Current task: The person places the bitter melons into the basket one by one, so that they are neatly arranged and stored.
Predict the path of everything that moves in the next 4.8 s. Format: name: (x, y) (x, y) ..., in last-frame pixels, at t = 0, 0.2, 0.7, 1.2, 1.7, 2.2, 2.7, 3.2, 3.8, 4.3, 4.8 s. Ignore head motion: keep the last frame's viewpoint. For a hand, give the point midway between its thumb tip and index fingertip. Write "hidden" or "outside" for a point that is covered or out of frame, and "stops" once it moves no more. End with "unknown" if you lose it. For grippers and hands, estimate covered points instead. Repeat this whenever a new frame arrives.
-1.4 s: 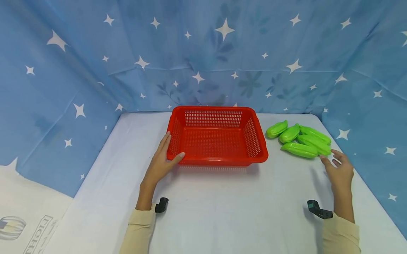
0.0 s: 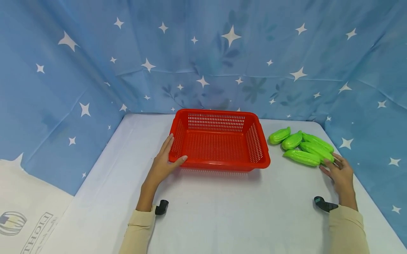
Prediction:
green bitter melon: (317, 152) (317, 151) (318, 152) (322, 148) (330, 143) (326, 135) (302, 126) (280, 121) (250, 116) (220, 123) (204, 129)
right hand: (332, 156) (333, 156) (331, 156) (336, 155) (342, 153) (329, 143) (307, 135) (283, 127) (256, 122) (225, 125) (208, 131)

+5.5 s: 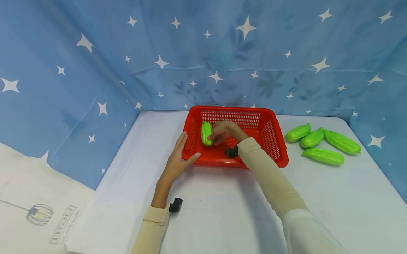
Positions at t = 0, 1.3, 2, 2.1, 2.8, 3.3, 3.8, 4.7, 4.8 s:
right hand: (212, 140) (207, 135) (207, 133) (207, 133) (207, 134) (212, 129) (236, 112) (338, 118) (343, 125)

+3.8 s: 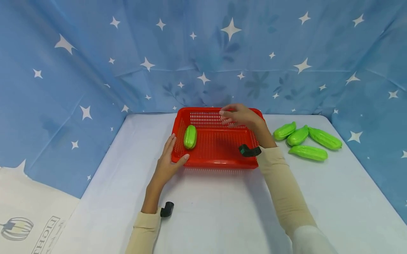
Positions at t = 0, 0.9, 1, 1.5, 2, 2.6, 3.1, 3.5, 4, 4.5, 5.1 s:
green bitter melon: (309, 153) (309, 153) (309, 153) (309, 153) (308, 152) (308, 155) (310, 155) (310, 156) (314, 154) (316, 150) (314, 143)
right hand: (223, 112) (320, 116) (325, 122) (319, 145) (313, 149) (313, 154) (315, 155) (315, 154) (319, 153) (323, 149) (321, 143)

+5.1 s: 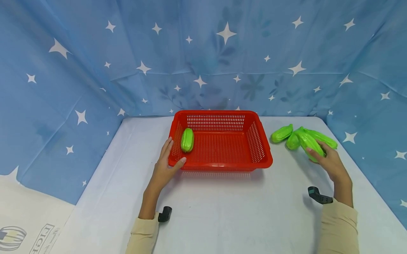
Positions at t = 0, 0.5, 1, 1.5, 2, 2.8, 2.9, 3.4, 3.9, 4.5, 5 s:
green bitter melon: (310, 144) (299, 137) (289, 128) (271, 115) (251, 114) (225, 119) (222, 122) (210, 129) (206, 137) (203, 140) (200, 141)
right hand: (316, 144) (305, 137) (295, 126) (276, 114) (257, 111) (230, 115) (225, 117) (212, 127) (208, 134) (204, 139) (202, 139)

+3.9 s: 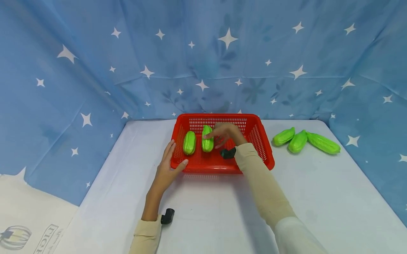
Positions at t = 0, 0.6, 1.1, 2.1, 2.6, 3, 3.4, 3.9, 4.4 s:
right hand: (209, 136) (206, 141) (204, 142) (205, 140) (207, 139) (218, 127) (242, 113) (301, 118) (334, 130)

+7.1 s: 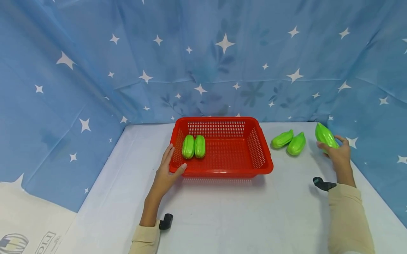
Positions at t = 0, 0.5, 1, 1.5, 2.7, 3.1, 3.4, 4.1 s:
green bitter melon: (326, 138) (326, 134) (319, 130) (305, 124) (253, 120) (242, 122) (234, 128) (222, 140)
right hand: (331, 138) (329, 133) (329, 126) (314, 119) (261, 116) (248, 118) (240, 123) (225, 138)

